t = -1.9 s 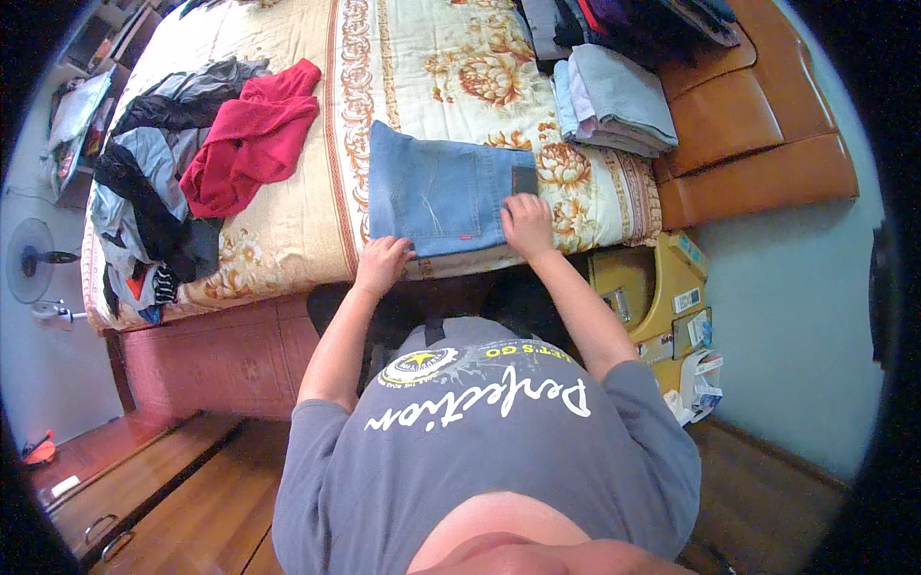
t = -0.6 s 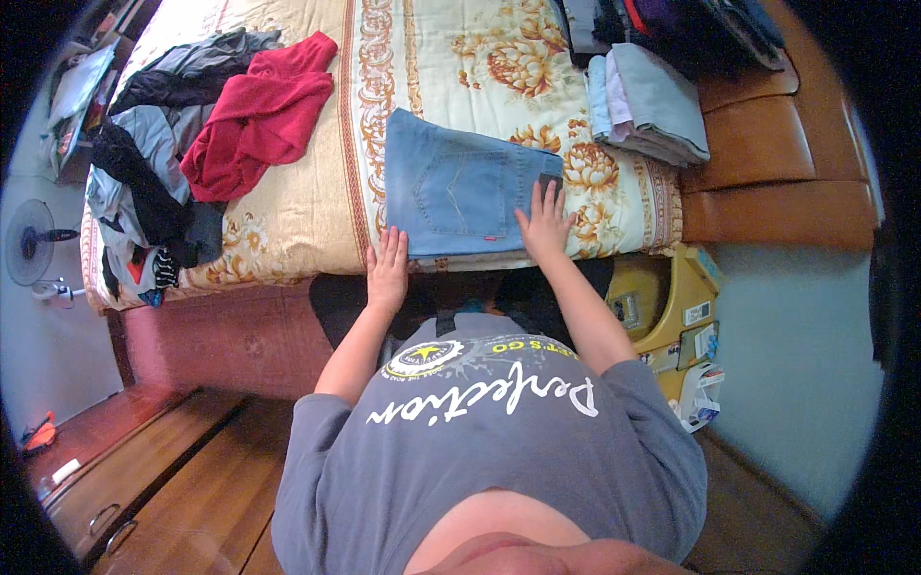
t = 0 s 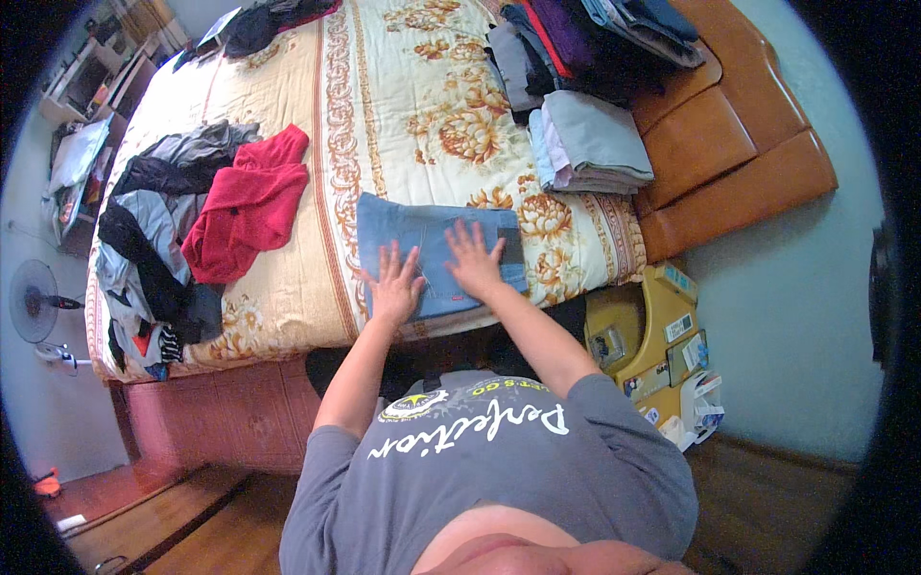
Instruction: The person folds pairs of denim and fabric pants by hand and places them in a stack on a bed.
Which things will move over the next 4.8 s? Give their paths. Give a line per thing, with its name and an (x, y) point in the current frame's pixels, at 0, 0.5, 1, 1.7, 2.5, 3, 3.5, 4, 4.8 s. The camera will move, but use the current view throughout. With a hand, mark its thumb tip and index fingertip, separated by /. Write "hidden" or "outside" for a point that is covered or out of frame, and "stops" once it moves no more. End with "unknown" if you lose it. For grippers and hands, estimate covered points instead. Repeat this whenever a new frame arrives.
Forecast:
folded blue jeans: (436, 256) (438, 266) (409, 179) (415, 254) (418, 254) (444, 255) (454, 253) (452, 245) (438, 62)
left hand: (415, 281)/(407, 254) (373, 215)/(355, 211) (307, 194)/(303, 182) (385, 274)/(378, 251) (346, 281)/(345, 281) (418, 332)/(417, 330) (399, 251)/(379, 242) (406, 243)/(402, 236) (396, 74)/(394, 76)
right hand: (452, 262)/(456, 231) (495, 237)/(504, 235) (513, 196)/(508, 185) (461, 266)/(464, 237) (474, 274)/(488, 270) (505, 210)/(505, 197) (460, 299)/(477, 296) (473, 257)/(475, 256) (469, 62)/(475, 65)

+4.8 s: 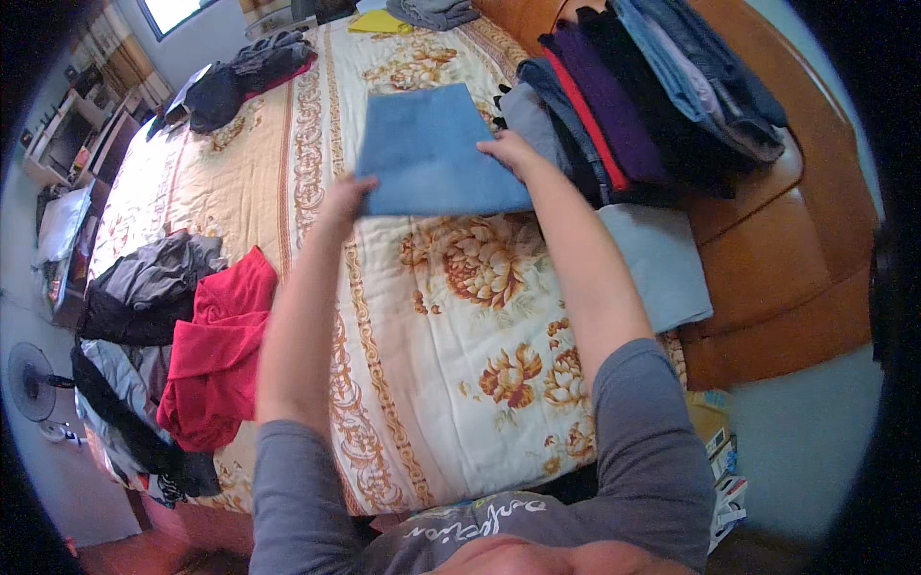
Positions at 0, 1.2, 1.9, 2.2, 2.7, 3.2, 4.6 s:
folded blue jeans: (432, 152) (427, 183) stops
red fleece pants: (216, 352) (216, 352) (215, 370) (259, 401) (315, 434) (329, 412) (337, 424)
left hand: (375, 179)/(374, 177) (232, 367)/(229, 352) (231, 337)/(232, 334) (401, 428)/(398, 419) (466, 488)/(462, 481) (248, 407)/(227, 397) (398, 512)/(399, 494)
right hand: (474, 148)/(482, 148) (430, 402)/(423, 379) (429, 400)/(423, 379) (428, 391)/(426, 372) (452, 462)/(436, 449) (448, 435)/(431, 432) (476, 432)/(458, 400)

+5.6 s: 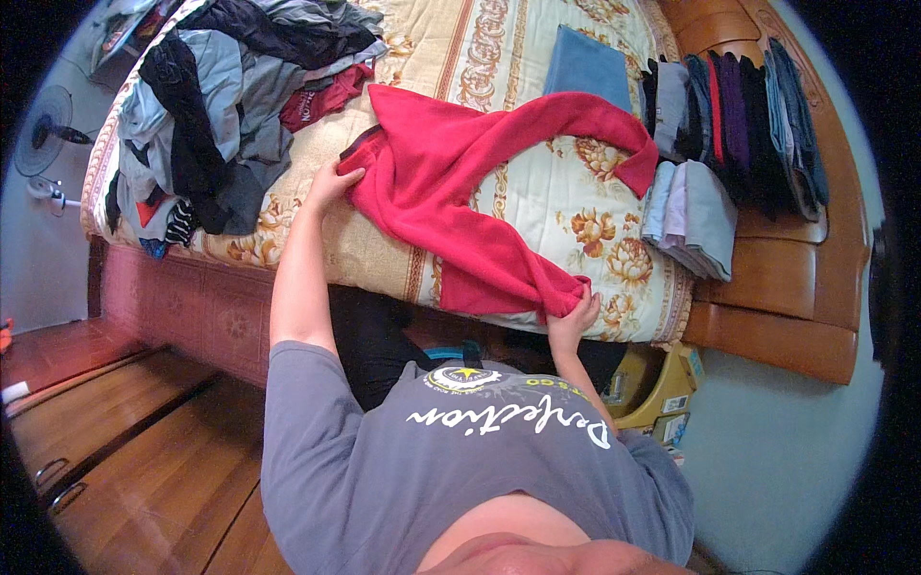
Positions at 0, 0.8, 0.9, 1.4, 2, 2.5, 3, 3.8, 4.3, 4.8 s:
red fleece pants: (446, 194) (441, 182) (437, 184) (438, 198) (445, 210) (467, 233) (472, 248) (442, 235) (450, 234) (461, 228)
left hand: (359, 169)/(353, 162) (331, 229)/(310, 201) (331, 215)/(320, 193) (256, 213)/(237, 208) (418, 269)/(433, 239) (430, 284)/(456, 267) (455, 210)/(468, 194) (401, 184)/(421, 167) (442, 120)/(453, 101) (462, 91)/(447, 78)
right hand: (551, 303)/(585, 283) (624, 266)/(638, 258) (623, 282)/(634, 280) (625, 293)/(624, 292) (650, 303)/(660, 309) (661, 323)/(660, 326) (656, 294)/(667, 290) unknown

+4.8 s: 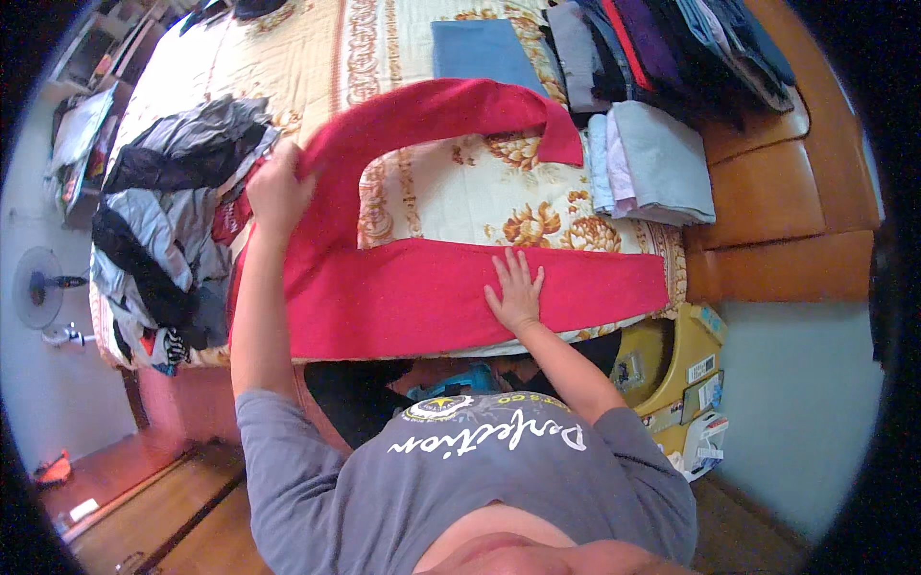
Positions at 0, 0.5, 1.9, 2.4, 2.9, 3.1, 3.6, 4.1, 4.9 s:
red fleece pants: (381, 287) (396, 281) (452, 286) (476, 283) (497, 286) (498, 286) (491, 282) (443, 289) (377, 308)
left hand: (319, 166)/(297, 163) (373, 349)/(374, 340) (417, 314)/(438, 285) (419, 315)/(452, 283) (425, 309)/(463, 279) (442, 313)/(482, 288) (454, 314)/(490, 289) (465, 339)/(494, 316) (248, 313)/(237, 305)
right hand: (490, 285)/(501, 253) (473, 197)/(455, 183) (552, 239)/(532, 249) (587, 237)/(569, 228) (648, 255)/(647, 250) (652, 276)/(655, 274) (649, 261)/(655, 261) (653, 268)/(656, 260) (384, 271)/(415, 261)

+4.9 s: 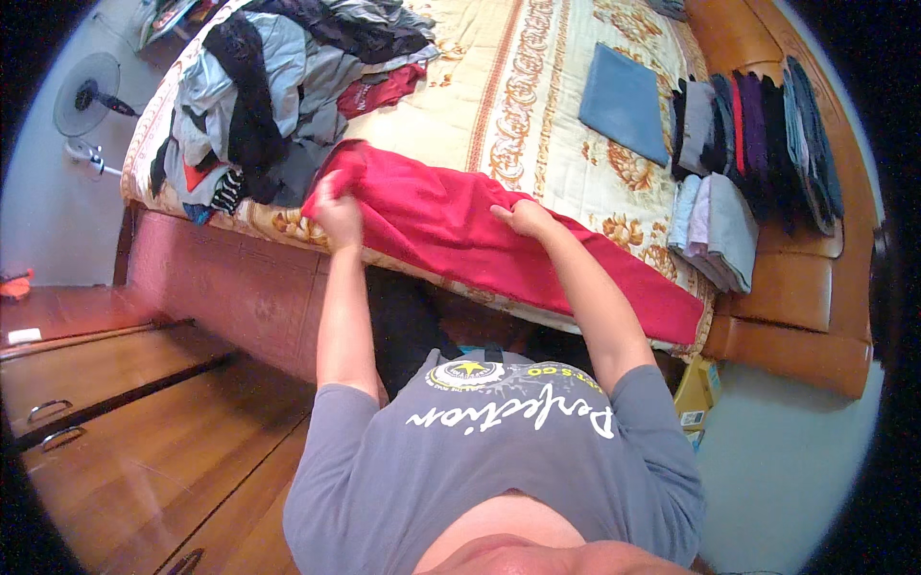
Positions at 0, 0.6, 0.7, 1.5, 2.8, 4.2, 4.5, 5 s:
red fleece pants: (475, 237) (463, 228) (462, 227) (455, 219) (468, 226) (459, 224) (469, 226) (506, 237)
left hand: (348, 182)/(339, 170) (320, 205)/(314, 202) (323, 202)/(315, 199) (333, 174)/(323, 171) (325, 159)/(309, 162) (327, 197)/(305, 200) (324, 198)/(300, 189) (483, 227)/(478, 188)
right hand: (493, 210)/(515, 217) (497, 156)/(495, 157) (499, 155)/(498, 157) (458, 218)/(470, 204) (505, 175)/(515, 183) (510, 191)/(522, 189) (522, 205)/(537, 185) (555, 276)/(576, 251)

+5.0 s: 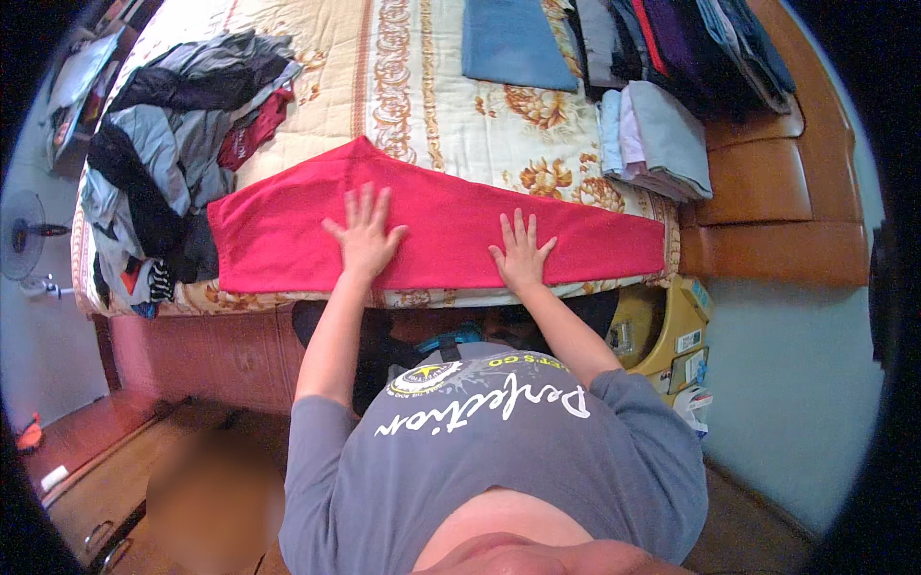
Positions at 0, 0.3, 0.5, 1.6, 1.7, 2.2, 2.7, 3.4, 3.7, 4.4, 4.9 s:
red fleece pants: (424, 227) (445, 236) (448, 239) (448, 236) (451, 236) (456, 237) (395, 227) (417, 215) (416, 215) (409, 221) (397, 224)
left hand: (397, 226)/(377, 190) (407, 189)/(381, 153) (404, 186)/(380, 151) (524, 284)/(526, 251) (533, 288)/(538, 255) (547, 219)/(582, 242) (435, 215)/(438, 212) (452, 212)/(440, 222) (453, 212)/(445, 223) (447, 239)/(426, 205) (286, 270)/(275, 284)
right hand: (491, 247)/(505, 214) (568, 218)/(588, 196) (621, 222)/(643, 214) (651, 240)/(650, 242) (655, 241)/(653, 243) (619, 226)/(615, 217) (539, 228)/(542, 223) (579, 206)/(577, 208) (559, 217)/(573, 197) (509, 235)/(521, 200) (446, 225)/(447, 194)

